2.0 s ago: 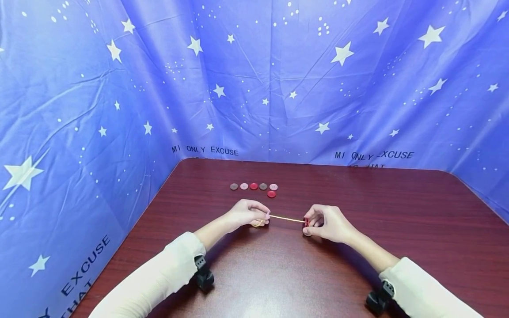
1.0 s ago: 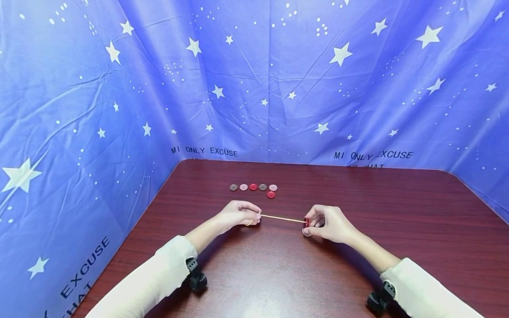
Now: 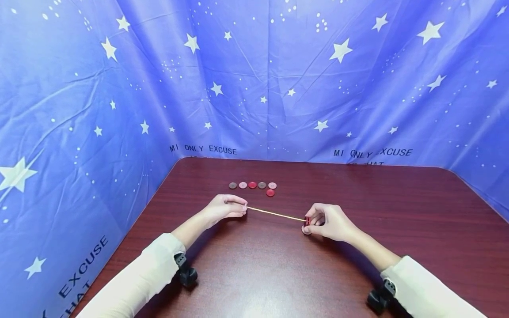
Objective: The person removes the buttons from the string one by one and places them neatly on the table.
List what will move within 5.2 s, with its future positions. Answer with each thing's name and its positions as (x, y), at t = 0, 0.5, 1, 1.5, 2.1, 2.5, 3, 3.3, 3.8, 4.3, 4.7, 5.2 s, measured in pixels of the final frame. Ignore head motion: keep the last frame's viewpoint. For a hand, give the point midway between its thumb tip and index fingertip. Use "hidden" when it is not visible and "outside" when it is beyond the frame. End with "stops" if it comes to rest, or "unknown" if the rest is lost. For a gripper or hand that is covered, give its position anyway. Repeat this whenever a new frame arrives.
yellow string: (278, 214) (276, 212) (277, 218) (276, 218) (276, 217) (277, 218) (278, 218) (278, 218) (277, 218) (277, 219) (281, 220) (292, 224)
pink button: (245, 208) (241, 203) (240, 194) (251, 189) (259, 189) stops
left hand: (249, 207) (245, 202) (245, 195) (255, 188) (263, 188) (264, 189) (262, 188) (262, 188) (256, 190) (272, 201) (286, 209) (296, 216)

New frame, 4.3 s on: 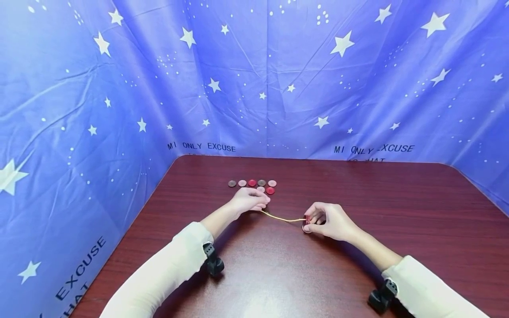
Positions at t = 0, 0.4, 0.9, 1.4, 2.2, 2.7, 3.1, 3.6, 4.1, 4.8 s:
yellow string: (277, 218) (282, 219) (292, 223) (251, 209) (288, 223) (293, 217) (288, 220) (286, 217) stops
dark purple button: (306, 220) (306, 219) (303, 219) (297, 220) (291, 219) (287, 217) (285, 217) (281, 215) (276, 213) (274, 213)
red button: (309, 220) (307, 219) (306, 219) (302, 219) (302, 219) (299, 224) (294, 224) stops
left hand: (272, 200) (286, 208) (296, 215) (301, 218) (297, 217) (292, 215) (290, 214) (287, 213) (281, 211) (279, 211)

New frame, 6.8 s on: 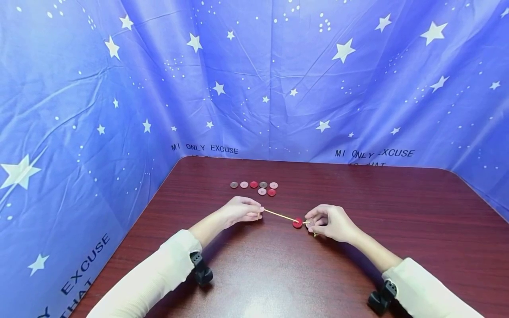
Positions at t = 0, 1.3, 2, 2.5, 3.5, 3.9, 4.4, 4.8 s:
dark purple button: (262, 211) (246, 208) (238, 208) (241, 202) (245, 192) (251, 191) stops
left hand: (267, 210) (250, 208) (241, 206) (239, 203) (248, 190) (252, 189) stops

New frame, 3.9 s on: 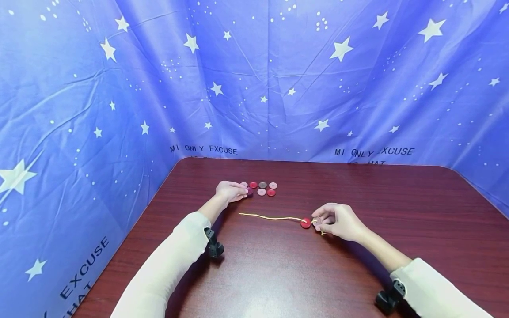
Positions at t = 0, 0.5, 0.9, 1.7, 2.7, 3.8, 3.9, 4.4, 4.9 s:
yellow string: (278, 218) (278, 218) (279, 218) (279, 219) (296, 219) (292, 219) (290, 217) (296, 215) (291, 212)
red button: (305, 223) (305, 223) (306, 224) (306, 224) (305, 224) (298, 219) (295, 217) (286, 212) (278, 210)
left hand: (251, 189) (253, 190) (253, 191) (265, 193) (306, 224) (303, 222) (299, 221) (291, 216) (284, 212)

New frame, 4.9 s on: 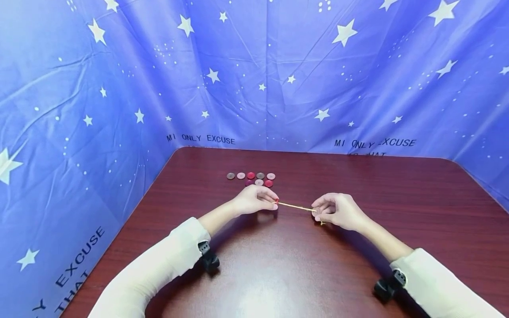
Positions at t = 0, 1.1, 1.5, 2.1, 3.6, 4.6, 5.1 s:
red button: (276, 202) (263, 195) (258, 195) (252, 196) (239, 183) stops
left hand: (281, 205) (269, 198) (262, 199) (255, 198) (241, 184) stops

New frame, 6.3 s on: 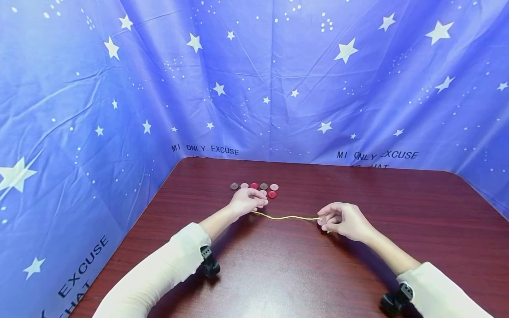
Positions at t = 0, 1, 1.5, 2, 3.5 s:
yellow string: (287, 216) (299, 218) (302, 219) stops
left hand: (270, 202) (299, 217) (304, 220) (301, 220) (307, 217)

